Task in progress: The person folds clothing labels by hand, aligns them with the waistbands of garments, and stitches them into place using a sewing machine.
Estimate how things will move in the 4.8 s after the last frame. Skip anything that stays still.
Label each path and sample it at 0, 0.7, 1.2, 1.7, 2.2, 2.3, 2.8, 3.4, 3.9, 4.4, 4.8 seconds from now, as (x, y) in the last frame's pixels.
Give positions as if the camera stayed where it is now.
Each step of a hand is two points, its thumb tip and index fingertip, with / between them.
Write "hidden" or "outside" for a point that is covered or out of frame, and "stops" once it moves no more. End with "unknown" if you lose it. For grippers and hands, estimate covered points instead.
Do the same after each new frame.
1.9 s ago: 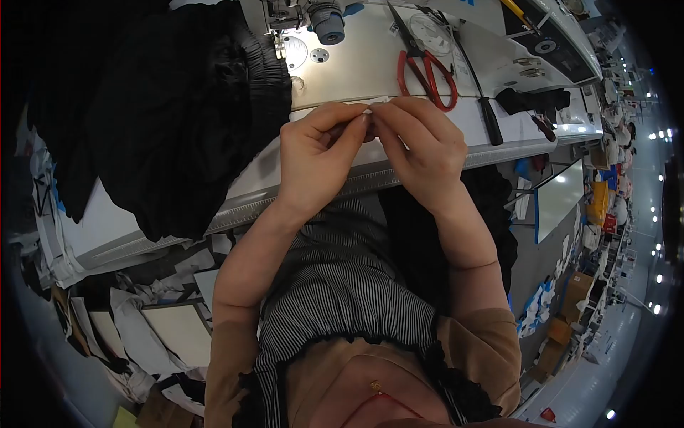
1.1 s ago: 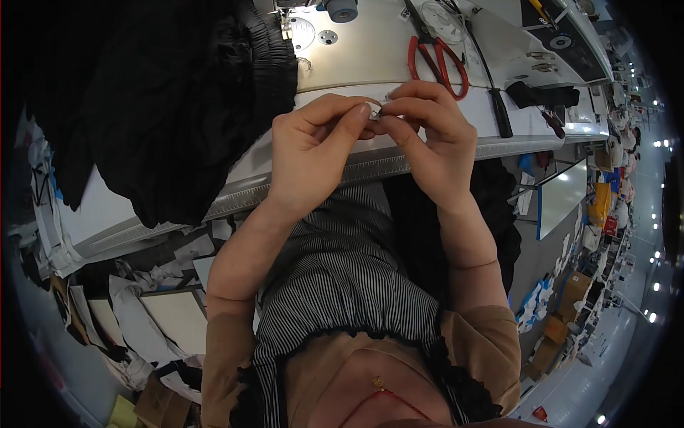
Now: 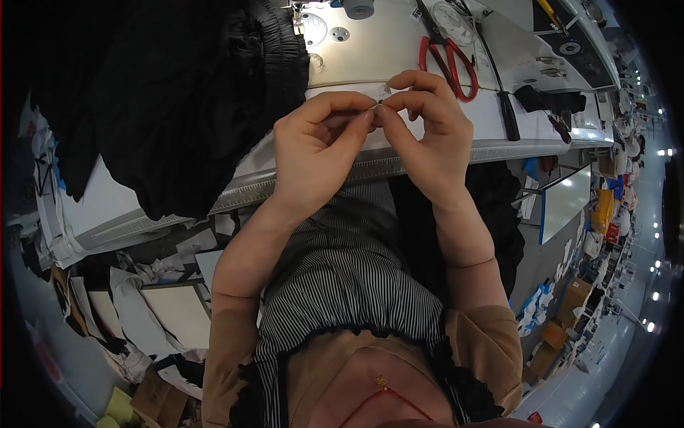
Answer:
black garment with elastic waistband: (201, 102) (201, 102) (185, 81) (186, 86) (190, 86) (191, 85) (189, 85) (186, 74) (181, 50) (176, 46) (176, 41)
white printed clothing label: (381, 103) (364, 108) (321, 63) (336, 60) (322, 78) (320, 75) (320, 71) (311, 55) (306, 31) (308, 28) (308, 21)
left hand: (366, 115)/(373, 100) (348, 113)/(339, 95) (279, 98)/(275, 75) (278, 140)/(277, 100) (270, 152)/(280, 102) (267, 141)/(276, 97) (274, 125)/(282, 88) (284, 108)/(293, 64) (280, 80)/(292, 39) (278, 82)/(293, 45) (275, 71)/(288, 43)
right hand: (385, 116)/(389, 108) (368, 119)/(371, 99) (331, 54)/(339, 55) (340, 55)/(346, 53) (328, 80)/(334, 74) (324, 77)/(330, 72) (318, 74)/(325, 69) (333, 86)/(313, 61) (322, 62)/(310, 38) (321, 64)/(309, 37) (328, 19)/(322, 27)

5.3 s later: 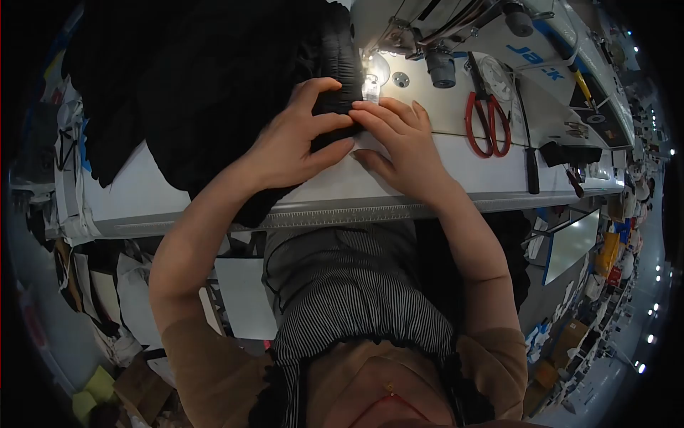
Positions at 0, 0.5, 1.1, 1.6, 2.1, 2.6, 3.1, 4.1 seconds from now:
black garment with elastic waistband: (244, 94) (259, 158) (368, 268) (372, 298) (437, 295) (492, 305) (482, 314) (560, 332)
white printed clothing label: (371, 90) (373, 156) hidden hidden hidden hidden hidden hidden
left hand: (342, 142)/(349, 116) (202, 147)/(177, 117) (296, 312)/(313, 281) (414, 307)/(387, 260) (385, 308)/(345, 288) (462, 339)/(450, 317) (475, 324)/(477, 330) (559, 292)/(585, 294)
right hand: (363, 152)/(358, 115) (361, 214)/(364, 182) (424, 314)/(451, 281) (368, 342)/(392, 314) (382, 211)/(409, 179) (582, 316)/(589, 307) (449, 352)/(452, 351) (548, 402)/(557, 392)

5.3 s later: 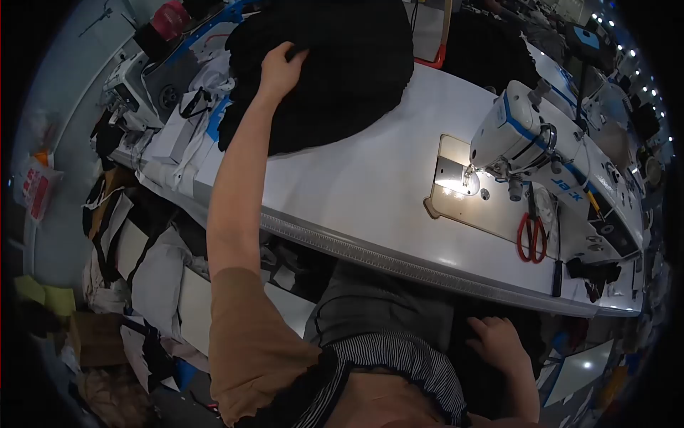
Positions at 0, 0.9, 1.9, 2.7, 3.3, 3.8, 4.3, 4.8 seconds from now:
black garment with elastic waistband: (326, 75) (333, 169) (325, 177) (318, 186) (319, 142) (370, 180) (373, 183) (362, 155)
left hand: (305, 49)/(297, 48) (298, 196)/(296, 172) (236, 146)/(246, 141) (242, 164)/(254, 158) (379, 249)/(347, 219) (428, 202)/(430, 188) (447, 176)/(449, 157) (401, 160)/(428, 153)
right hand: (473, 344)/(474, 321) (416, 145)/(402, 147) (402, 234)/(392, 223) (384, 251)/(375, 227) (385, 123)/(359, 113) (465, 219)/(479, 200) (452, 229)/(455, 209) (463, 233)/(463, 214)

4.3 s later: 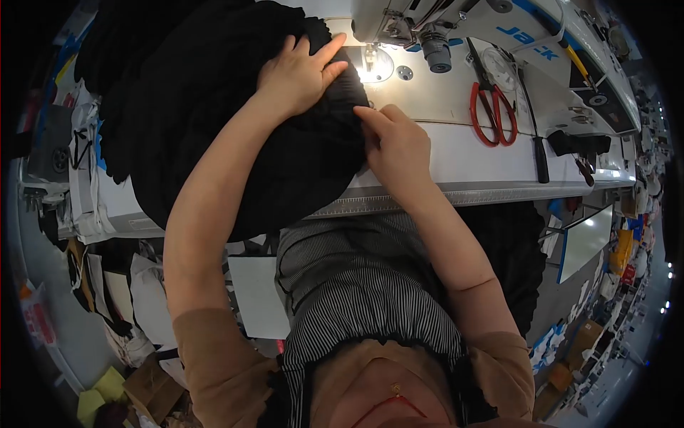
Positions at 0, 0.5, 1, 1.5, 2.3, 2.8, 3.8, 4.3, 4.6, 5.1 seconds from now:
black garment with elastic waistband: (246, 123) (220, 100) (249, 88) (242, 112) stops
white printed clothing label: hidden hidden hidden (475, 123) (472, 155) (456, 143) (446, 166) (449, 157) (449, 164) (455, 177)
left hand: (340, 68)/(338, 44) (277, 75)/(308, 51) (301, 91)/(313, 74) (467, 128)/(466, 119) (461, 153)/(467, 138) (435, 140)/(436, 117) (438, 153)/(444, 151) (440, 158)/(446, 151) (440, 160)/(447, 157) (446, 169)/(450, 167)
right hand: (371, 135)/(365, 108) (389, 136)/(378, 112) (480, 68)/(481, 63) (483, 133)/(481, 128) (487, 156)/(480, 146) (479, 163)/(472, 144) (454, 164)/(451, 156) (453, 165)/(452, 157) (461, 169)/(463, 162) (462, 199)/(469, 190)

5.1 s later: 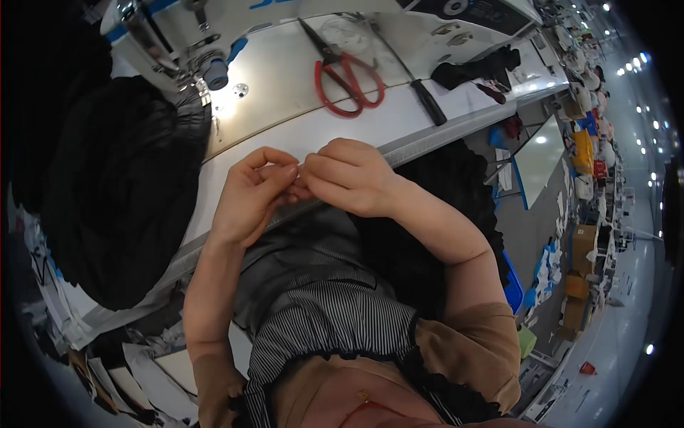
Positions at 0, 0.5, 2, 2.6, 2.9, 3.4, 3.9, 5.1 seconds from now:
white printed clothing label: (300, 171) (304, 173) (279, 134) (278, 151) (277, 149) (277, 152) (278, 153) (274, 162)
left hand: (288, 167)/(297, 162) (292, 170)/(295, 164) (273, 137)/(283, 132) (272, 139)/(286, 144) (274, 153)/(285, 153) (274, 159)/(284, 154) (273, 160)/(285, 153) (249, 161)/(259, 153)
right hand: (319, 188)/(314, 178) (390, 53)/(387, 52) (296, 132)/(290, 107) (291, 147)/(289, 139) (287, 154)/(289, 146) (282, 165)/(285, 142) (288, 155)/(289, 145) (295, 169)/(292, 161)

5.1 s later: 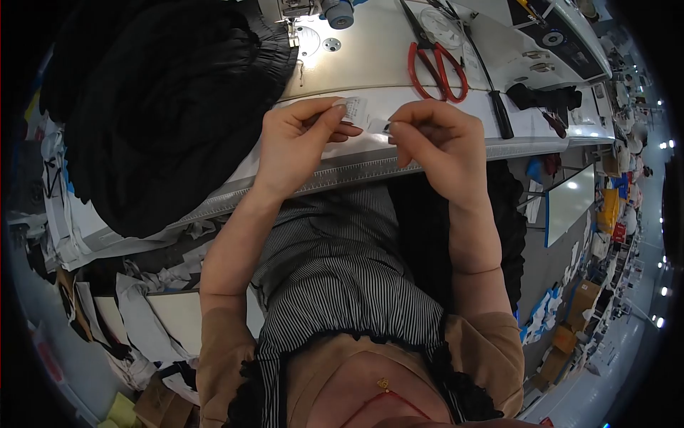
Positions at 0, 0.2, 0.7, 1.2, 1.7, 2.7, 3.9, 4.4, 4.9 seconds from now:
white printed clothing label: (369, 120) (364, 117) (358, 115) (357, 111) (377, 115) (372, 95) (423, 66) stops
left hand: (339, 112)/(349, 108) (352, 115)/(359, 107) (354, 123)/(360, 108) (349, 121)/(356, 115) (365, 111)/(369, 103) (358, 95)/(369, 90) (416, 56)/(418, 61) (412, 63)/(415, 61) (406, 55)/(408, 63)
right hand: (396, 132)/(392, 124) (377, 121)/(379, 114) (370, 114)/(368, 110) (365, 120)/(369, 107) (460, 35)/(459, 26) (446, 22)/(447, 23) (433, 60)/(427, 56) (421, 63)/(419, 60) (449, 26)/(448, 24)

